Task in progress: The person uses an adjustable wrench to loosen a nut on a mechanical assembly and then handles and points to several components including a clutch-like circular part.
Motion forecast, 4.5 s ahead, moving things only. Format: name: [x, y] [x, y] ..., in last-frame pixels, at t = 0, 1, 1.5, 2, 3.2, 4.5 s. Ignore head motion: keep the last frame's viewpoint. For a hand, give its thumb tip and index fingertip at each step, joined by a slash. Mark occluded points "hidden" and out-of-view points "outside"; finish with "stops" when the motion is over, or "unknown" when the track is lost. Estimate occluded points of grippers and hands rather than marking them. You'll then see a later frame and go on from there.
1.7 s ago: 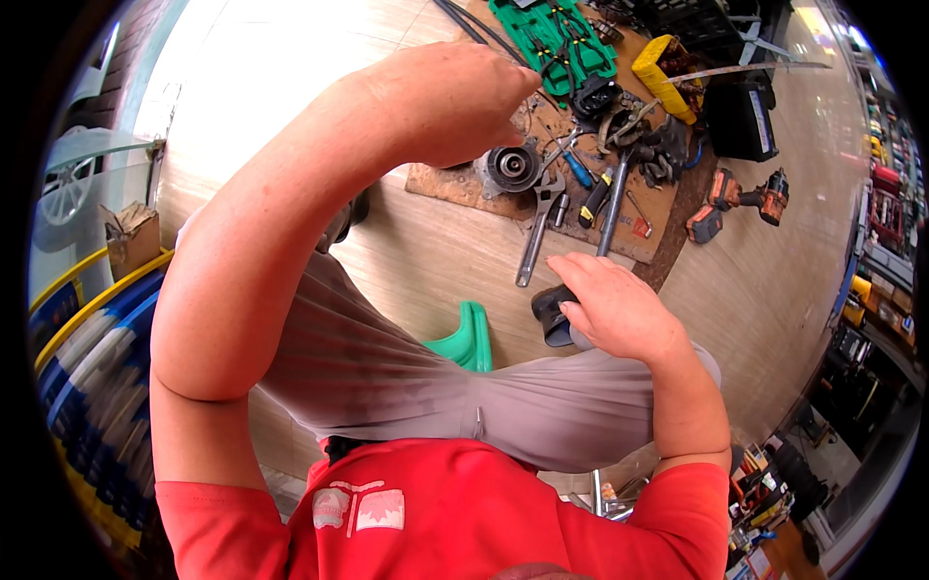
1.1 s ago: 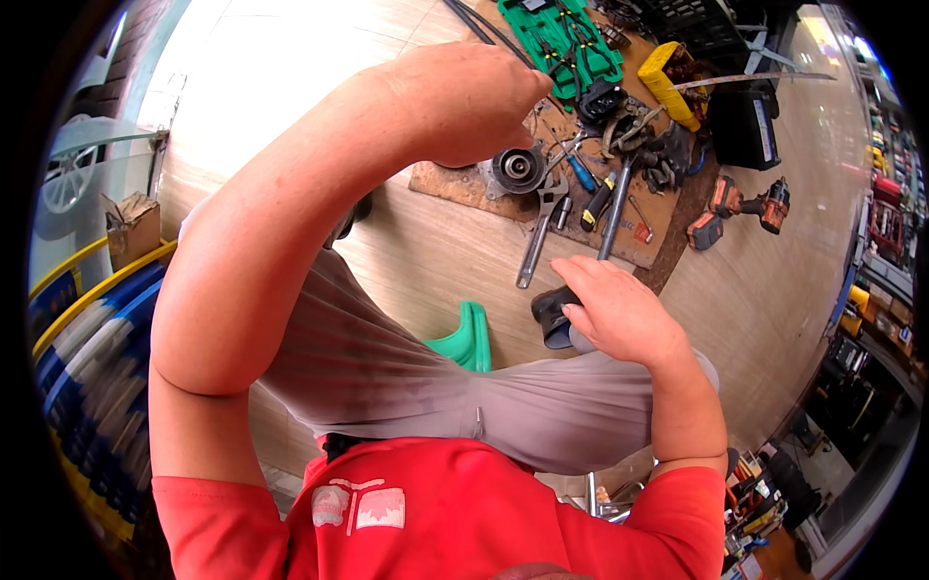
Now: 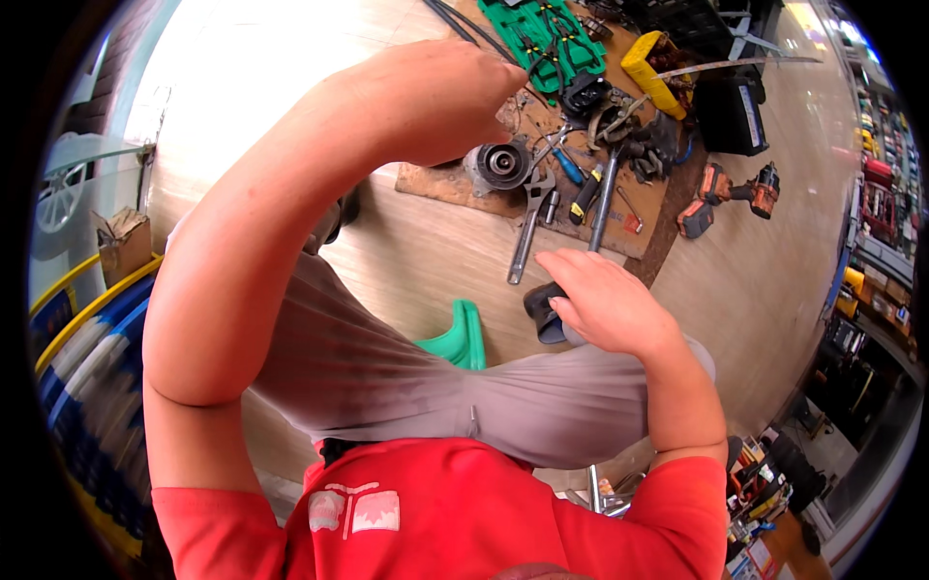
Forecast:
right hand: [563, 301]/[550, 264] [564, 301]/[552, 262] [563, 301]/[553, 263] [596, 278]/[590, 231] unknown

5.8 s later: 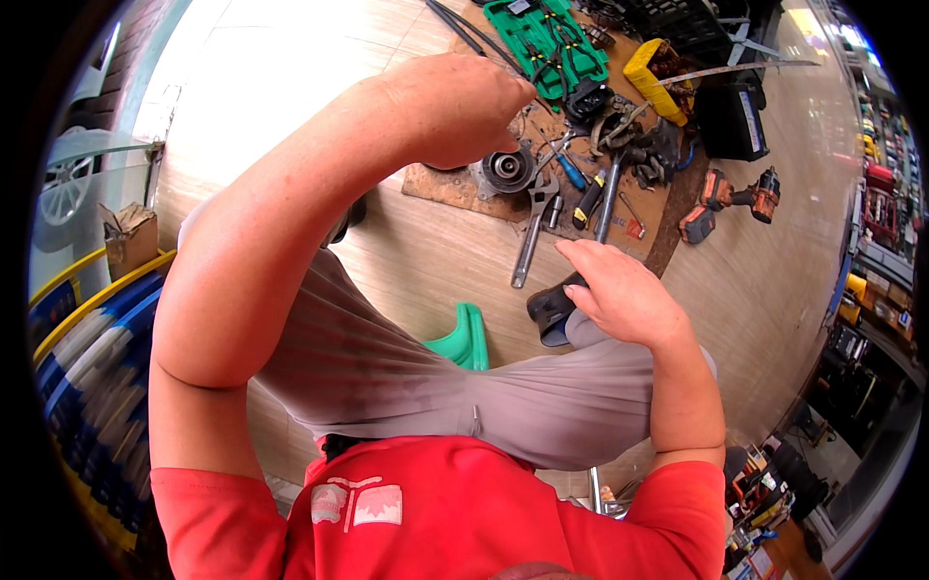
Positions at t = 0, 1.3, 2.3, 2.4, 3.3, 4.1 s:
left hand: [504, 142]/[502, 109] [504, 141]/[500, 109] [494, 132]/[519, 97] [494, 133]/[518, 97] [498, 137]/[519, 91] [501, 137]/[520, 99]

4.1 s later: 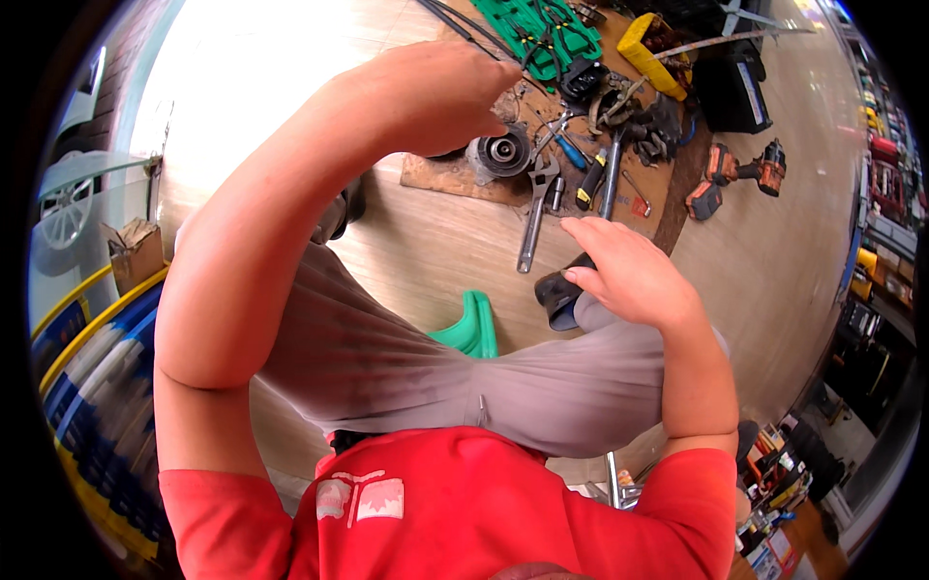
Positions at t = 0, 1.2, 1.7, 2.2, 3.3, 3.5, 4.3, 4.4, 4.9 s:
left hand: [486, 118]/[504, 79] [494, 127]/[491, 97] [489, 122]/[493, 90] [485, 119]/[500, 84] [488, 122]/[496, 87] [488, 123]/[496, 87] [492, 122]/[497, 90] [500, 119]/[504, 90] [516, 108]/[535, 94]

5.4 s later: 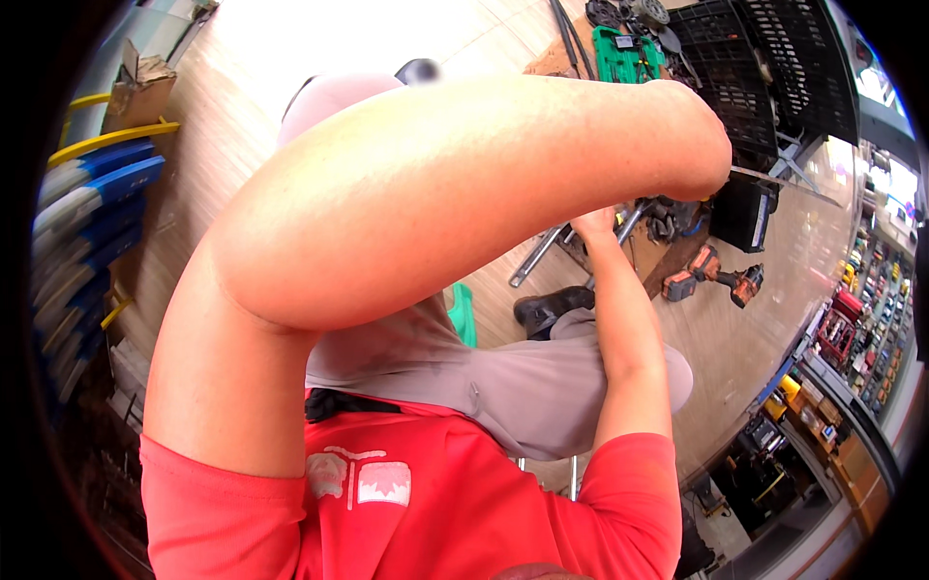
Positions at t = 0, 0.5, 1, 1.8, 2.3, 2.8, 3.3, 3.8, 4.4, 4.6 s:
left hand: [662, 180]/[670, 174] [660, 173]/[667, 166] [662, 177]/[672, 167] [657, 171]/[662, 165] [660, 178]/[670, 168] [652, 169]/[660, 164] [660, 178]/[666, 169] [660, 181]/[669, 169] [644, 169]/[641, 145] [627, 153]/[622, 129]
right hand: [564, 186]/[580, 162] [563, 188]/[580, 169] [562, 188]/[577, 172] [557, 198]/[584, 157] [553, 199]/[584, 158] [554, 197]/[582, 157] [563, 184]/[583, 162] [561, 183]/[581, 168] [604, 283]/[619, 251] [593, 330]/[600, 305]

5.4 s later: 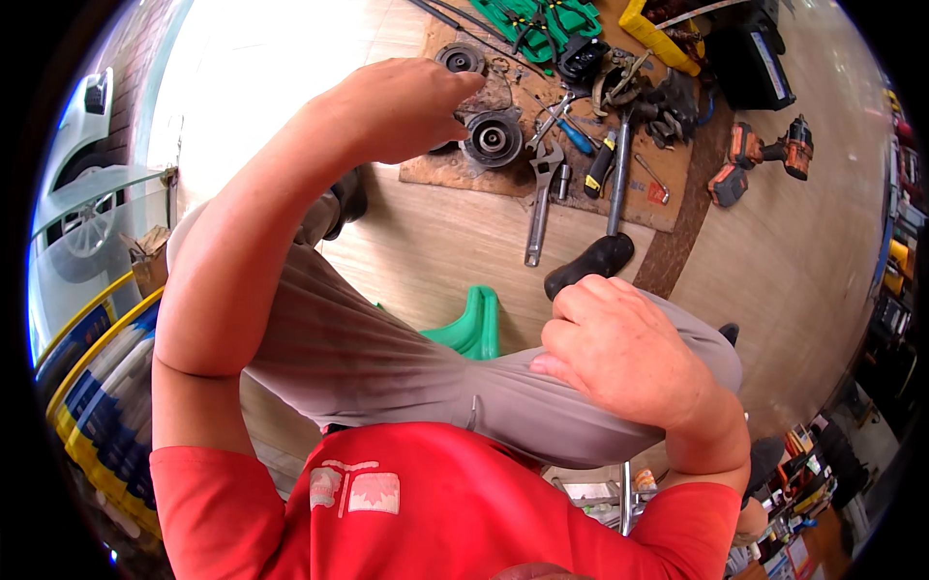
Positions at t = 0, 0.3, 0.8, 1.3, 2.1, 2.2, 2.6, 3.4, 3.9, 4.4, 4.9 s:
round metal compressor assembly with clutch hub: [492, 139] [492, 139] [492, 139] [492, 139] [501, 158] [499, 157] [496, 158] [492, 139] stops
left hand: [454, 124]/[466, 87] [446, 120]/[467, 79] [433, 118]/[461, 71] [468, 115]/[477, 76] [436, 80]/[460, 70] [432, 84]/[451, 75] [473, 96]/[461, 81] [429, 110]/[457, 50] [428, 119]/[458, 67] [437, 125]/[464, 69] [433, 127]/[457, 69]
right hand: [548, 369]/[565, 349] [551, 333]/[538, 294] [540, 319]/[533, 267] [546, 220]/[550, 212] [506, 140]/[509, 132] [506, 140]/[509, 133] [503, 139]/[509, 129] [584, 223]/[592, 218] [664, 195]/[669, 193] [635, 223]/[644, 199] [622, 218]/[620, 173]

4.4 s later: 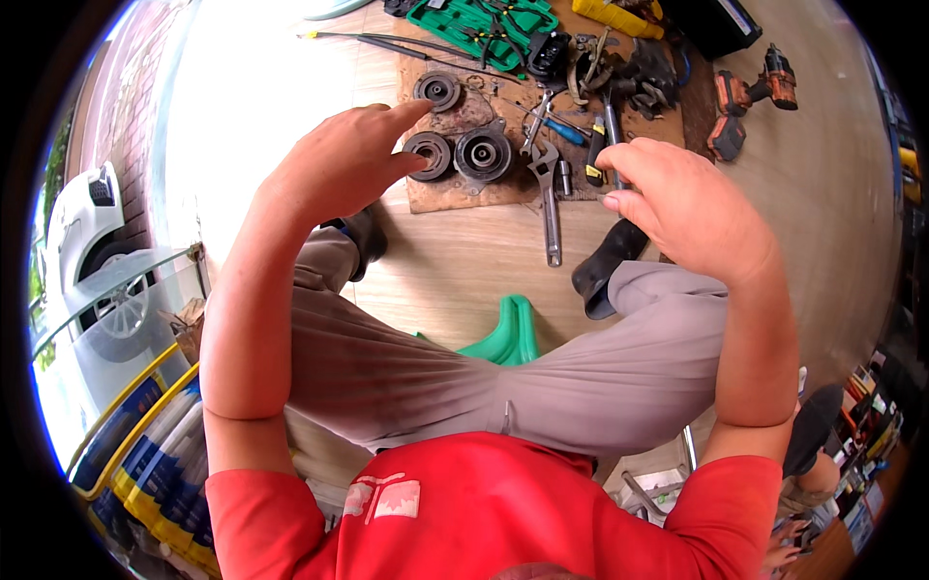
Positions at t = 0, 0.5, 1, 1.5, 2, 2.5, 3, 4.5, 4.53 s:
left hand: [415, 157]/[426, 100] [411, 160]/[419, 103] [416, 160]/[422, 103] [421, 157]/[427, 105] [420, 162]/[427, 107] [420, 166]/[426, 112] [416, 164]/[415, 121] [418, 167]/[424, 113] [419, 167]/[425, 113]
right hand: [618, 197]/[620, 172] [605, 196]/[592, 154] [599, 200]/[591, 154] [609, 204]/[595, 154] [607, 204]/[592, 154] [601, 206]/[589, 158] [601, 205]/[589, 154] [591, 214]/[579, 170] [584, 221]/[573, 180]

